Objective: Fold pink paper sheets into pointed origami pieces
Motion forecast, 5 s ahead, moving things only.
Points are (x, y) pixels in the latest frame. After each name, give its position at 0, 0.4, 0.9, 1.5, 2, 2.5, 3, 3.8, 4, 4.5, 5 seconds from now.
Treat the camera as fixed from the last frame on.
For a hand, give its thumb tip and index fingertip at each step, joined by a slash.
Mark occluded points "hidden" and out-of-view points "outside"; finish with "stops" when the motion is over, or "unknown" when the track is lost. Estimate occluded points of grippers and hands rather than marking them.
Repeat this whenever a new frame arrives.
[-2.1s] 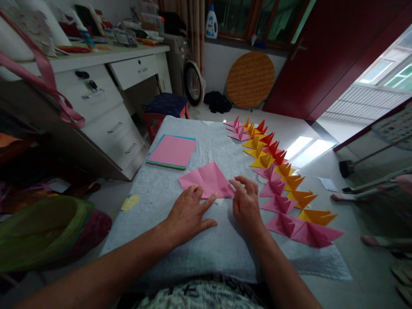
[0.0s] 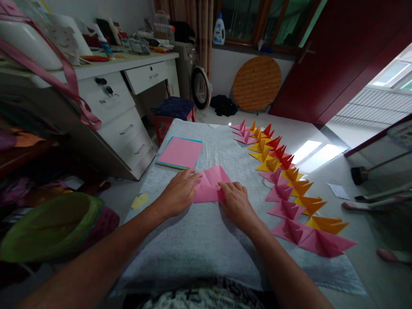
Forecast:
creased pink paper sheet: (211, 185) (221, 180) (219, 181) (217, 188) (213, 185) stops
left hand: (195, 186)/(203, 177) (188, 205)/(209, 185) (200, 194)/(208, 194) (212, 210)/(214, 212) (214, 208)/(211, 211) (211, 196)/(205, 202) (203, 191)/(204, 180) stops
right hand: (222, 197)/(217, 188) (237, 190)/(229, 192) (237, 191)/(232, 190) (237, 201)/(231, 204) (234, 198)/(228, 200) (234, 197)/(230, 197) (235, 194)/(231, 197) stops

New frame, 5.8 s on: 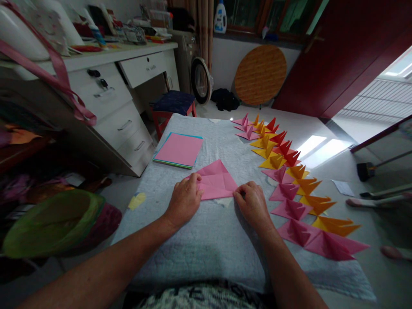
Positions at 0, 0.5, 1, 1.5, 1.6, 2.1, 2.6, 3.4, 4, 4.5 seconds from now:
left hand: (198, 189)/(201, 182) (202, 194)/(205, 197) (220, 226)/(218, 198) (222, 227)/(224, 199) (224, 227)/(226, 199) (224, 226)/(226, 198) (225, 227)/(228, 200) (224, 226)/(225, 198) stops
right hand: (237, 192)/(236, 196) (237, 192)/(235, 196) (238, 192)/(236, 196) (238, 192)/(237, 195) (239, 192)/(238, 195) (244, 198)/(239, 194) (239, 194)/(238, 195) (240, 191)/(239, 193) (246, 198)/(235, 188) (225, 213)/(222, 198)

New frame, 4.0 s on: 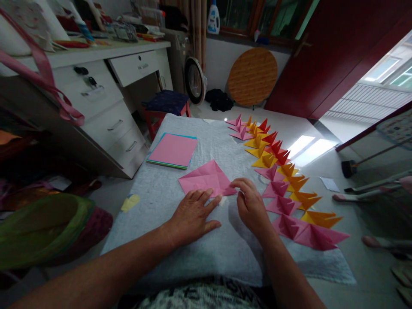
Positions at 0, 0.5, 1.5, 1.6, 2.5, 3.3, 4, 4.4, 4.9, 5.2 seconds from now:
creased pink paper sheet: (207, 179) (208, 179) (208, 180) (208, 180) (207, 182) (208, 176) (213, 175) (217, 178) (215, 179) (213, 184)
left hand: (218, 223)/(220, 198) (219, 223)/(217, 197) (214, 222)/(214, 199) (209, 225)/(209, 201) (192, 227)/(191, 206) (190, 178)/(191, 163) (195, 181)/(194, 166) (197, 189)/(198, 170) (204, 199)/(208, 200) (210, 206)/(209, 210)
right hand: (240, 196)/(229, 187) (220, 212)/(216, 196) (214, 216)/(213, 198) (214, 216)/(212, 199) (233, 207)/(234, 197) (231, 181)/(233, 182) (222, 194)/(212, 189) (236, 197)/(227, 197) (237, 198)/(234, 198) (232, 202)/(227, 200)

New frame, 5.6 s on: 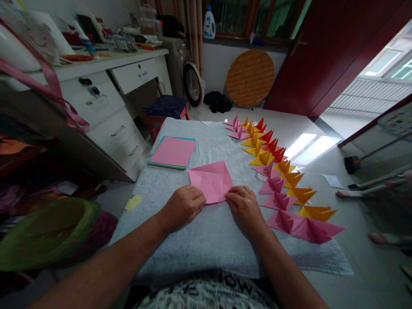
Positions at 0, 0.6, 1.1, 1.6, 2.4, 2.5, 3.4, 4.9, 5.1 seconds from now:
left hand: (205, 202)/(203, 207) (206, 192)/(197, 198) (201, 189)/(195, 195) (204, 196)/(196, 202) (201, 189)/(196, 193) (201, 189)/(196, 193) (199, 187)/(195, 192) (209, 203)/(211, 198) (219, 225)/(221, 195)
right hand: (229, 197)/(223, 198) (232, 196)/(228, 199) (232, 196)/(231, 199) (234, 195)/(229, 197) (234, 193)/(233, 196) stops

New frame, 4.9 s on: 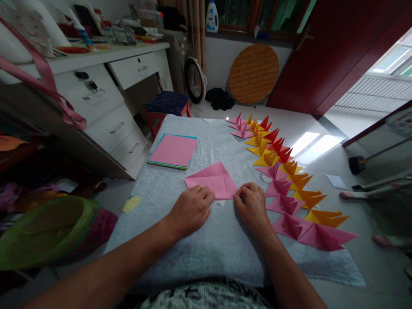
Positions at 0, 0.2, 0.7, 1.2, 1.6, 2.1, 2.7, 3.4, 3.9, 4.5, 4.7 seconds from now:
left hand: (211, 206)/(213, 200) (221, 228)/(224, 197) (221, 227)/(222, 197) (221, 224)/(221, 195) (221, 223)/(221, 199) (221, 221)/(223, 199) stops

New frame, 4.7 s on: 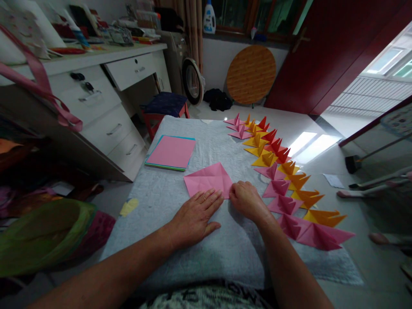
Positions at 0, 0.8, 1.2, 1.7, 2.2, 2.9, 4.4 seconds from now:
left hand: (218, 225)/(224, 200) (220, 225)/(224, 199) (221, 226)/(223, 200) (224, 226)/(224, 200) (222, 224)/(223, 199) (224, 224)/(224, 200) (199, 224)/(194, 204)
right hand: (232, 191)/(232, 195) (232, 193)/(234, 197) (234, 193)/(235, 197) (241, 193)/(239, 195) (229, 216)/(221, 203) (226, 217)/(226, 201) (204, 219)/(210, 199)

